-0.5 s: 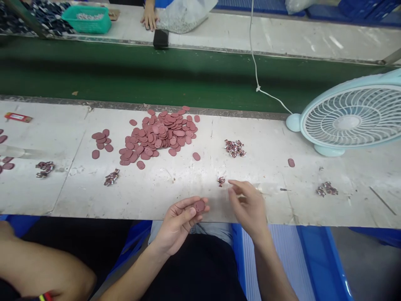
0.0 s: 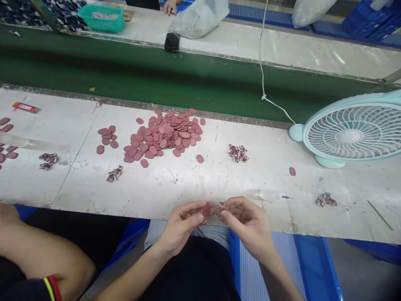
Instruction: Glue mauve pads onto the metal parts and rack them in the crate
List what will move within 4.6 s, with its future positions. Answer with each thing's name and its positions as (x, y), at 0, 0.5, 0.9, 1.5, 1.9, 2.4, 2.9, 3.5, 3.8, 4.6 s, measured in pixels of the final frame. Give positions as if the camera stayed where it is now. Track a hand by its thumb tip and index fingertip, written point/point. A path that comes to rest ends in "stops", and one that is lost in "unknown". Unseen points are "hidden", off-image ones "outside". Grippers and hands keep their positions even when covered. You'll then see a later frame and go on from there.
mauve oval pad: (207, 209) (213, 214) (214, 216) (233, 237) (288, 233) hidden hidden hidden hidden hidden
small metal clasp part: (221, 206) (218, 212) (219, 214) (241, 232) (292, 234) hidden hidden hidden hidden hidden
left hand: (204, 215)/(207, 204) (212, 221)/(210, 216) (213, 222)/(213, 222) (217, 224)/(219, 213) (204, 212)/(206, 206) (202, 212)/(205, 205) (201, 212)/(204, 206) (201, 213)/(204, 207) (200, 213)/(204, 208) (195, 201)/(201, 201)
right hand: (223, 210)/(222, 200) (219, 220)/(217, 211) (220, 222)/(219, 216) (242, 243)/(241, 236) (293, 232)/(289, 231) (276, 223)/(277, 223) (259, 232)/(259, 232) (256, 232)/(259, 231) (266, 244)/(264, 241) (220, 150)/(223, 142)

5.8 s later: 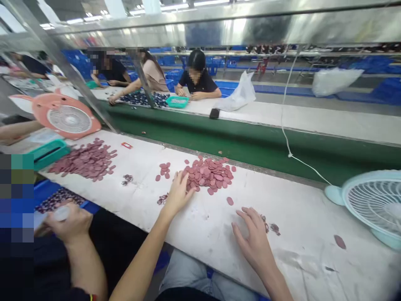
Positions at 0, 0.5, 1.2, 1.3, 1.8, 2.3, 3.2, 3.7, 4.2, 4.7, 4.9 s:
clear glue bottle: (300, 262) (300, 262) (300, 262) (300, 262) (300, 262) (302, 271) (289, 276) (271, 269) (293, 284) (311, 296) (304, 293)
handful of mauve pads: hidden (194, 192) (221, 218) (223, 221) (226, 222) (221, 226) (218, 222) stops
mauve oval pad: hidden hidden hidden hidden hidden hidden (242, 218) (241, 270) (246, 269) (253, 269) (253, 269)
left hand: (197, 185)/(191, 172) (197, 197)/(190, 183) (227, 243)/(229, 220) (231, 250)/(232, 223) (233, 214)/(235, 212) (236, 211)/(239, 213) (241, 225)/(251, 221) (240, 263)/(241, 258) (245, 265)/(245, 256) (251, 266)/(257, 261) (251, 268)/(257, 262)
right hand: (235, 225)/(236, 214) (236, 240)/(234, 225) (289, 279)/(281, 269) (321, 286)/(299, 273) (327, 266)/(308, 248) (309, 269)/(300, 262) (300, 270)/(282, 265) (280, 263)/(263, 262) (304, 286)/(278, 268) (292, 281)/(288, 268) (283, 277)/(283, 267)

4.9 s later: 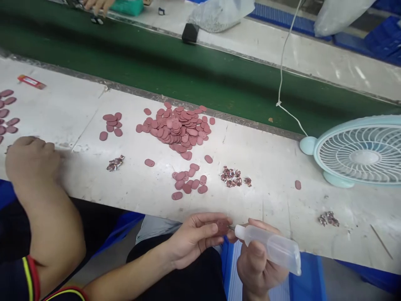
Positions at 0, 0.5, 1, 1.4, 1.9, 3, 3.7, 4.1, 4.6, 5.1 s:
clear glue bottle: (271, 246) (270, 249) (275, 255) (279, 259) (280, 254) (283, 204) stops
mauve oval pad: (222, 226) (223, 227) (222, 229) (222, 229) (221, 228) (203, 213) (215, 224) (223, 231) (225, 229) (228, 227)
small metal clasp part: hidden hidden hidden hidden hidden (238, 193) (236, 233) (230, 230) (229, 227) (233, 225)
left hand: (219, 226)/(226, 218) (220, 228)/(227, 217) (220, 229)/(226, 220) (219, 229)/(226, 219) (219, 229)/(224, 218) (201, 213)/(206, 206) (213, 226)/(216, 216) (221, 238)/(223, 223) (222, 235)/(219, 237) (224, 236)/(224, 234)
right hand: (252, 236)/(254, 223) (247, 239)/(251, 224) (253, 244)/(254, 229) (257, 247)/(255, 231) (274, 242)/(263, 227) (234, 208)/(233, 192) (239, 235)/(235, 226) (226, 239)/(227, 232) (227, 237)/(227, 230) (231, 235)/(231, 227)

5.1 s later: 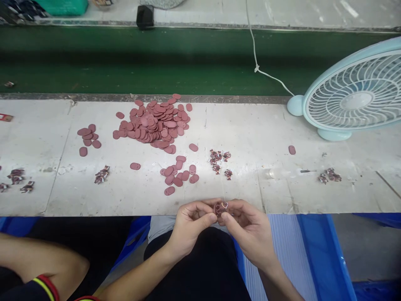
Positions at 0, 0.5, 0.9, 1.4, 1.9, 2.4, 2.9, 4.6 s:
clear glue bottle: (277, 173) (277, 173) (277, 173) (277, 173) (277, 173) (277, 173) (282, 199) (268, 236)
mauve oval pad: (219, 209) (294, 223) (298, 222) hidden hidden hidden hidden hidden
small metal clasp part: (224, 207) (304, 228) (299, 226) hidden hidden hidden hidden hidden
mauve oval pad: hidden hidden hidden hidden (201, 197) (217, 216) stops
left hand: (216, 219)/(215, 217) (197, 184)/(201, 180) (201, 201)/(211, 195) (206, 197)/(208, 190) (212, 201)/(211, 200) (213, 218)/(220, 205) stops
right hand: (222, 216)/(221, 208) (303, 229)/(305, 226) (304, 219)/(302, 221) (280, 205)/(285, 206) unknown

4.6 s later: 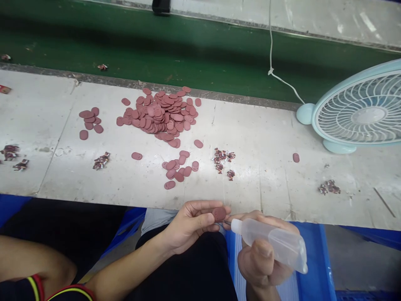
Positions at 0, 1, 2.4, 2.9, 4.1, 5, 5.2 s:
clear glue bottle: (273, 241) (273, 178) stops
mauve oval pad: (219, 214) (205, 202) (216, 206) (219, 202) hidden hidden hidden
small metal clasp part: (231, 174) (231, 174) (219, 203) (222, 200) hidden hidden hidden
mauve oval pad: hidden hidden hidden hidden hidden (202, 194) (197, 202)
left hand: (216, 216)/(221, 204) (202, 203)/(208, 195) (215, 214)/(214, 215) (216, 208)/(215, 207) (207, 186)/(206, 179) (203, 199)/(207, 187) (206, 208)/(212, 195)
right hand: (254, 236)/(251, 222) (237, 184)/(228, 174) (221, 210)/(219, 205) (225, 209)/(222, 199) (294, 213)/(293, 213) unknown

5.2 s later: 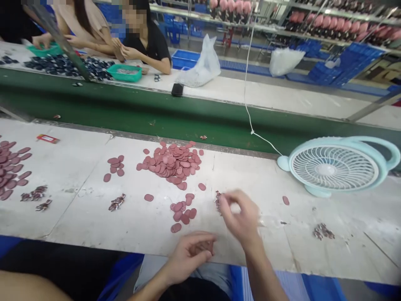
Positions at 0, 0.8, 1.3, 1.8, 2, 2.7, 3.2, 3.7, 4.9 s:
clear glue bottle: (268, 222) (268, 222) (268, 222) (267, 249) (269, 265) (266, 274) (271, 279) (268, 280) (271, 222)
mauve oval pad: (204, 247) (202, 244) (206, 240) (220, 251) (221, 252) (222, 253) (222, 254) (222, 253) (202, 242)
small metal clasp part: (204, 137) (217, 172) (222, 189) stops
small metal clasp part: hidden hidden (230, 199) (230, 199) (230, 199) (230, 199) (230, 199) (230, 199) (239, 214)
left hand: (212, 254)/(217, 239) (211, 254)/(215, 239) (205, 242)/(209, 233) (217, 251)/(222, 242) (218, 253)/(223, 243) (220, 254)/(225, 244) (219, 253)/(225, 244) (220, 253)/(224, 244) (200, 241)/(205, 234)

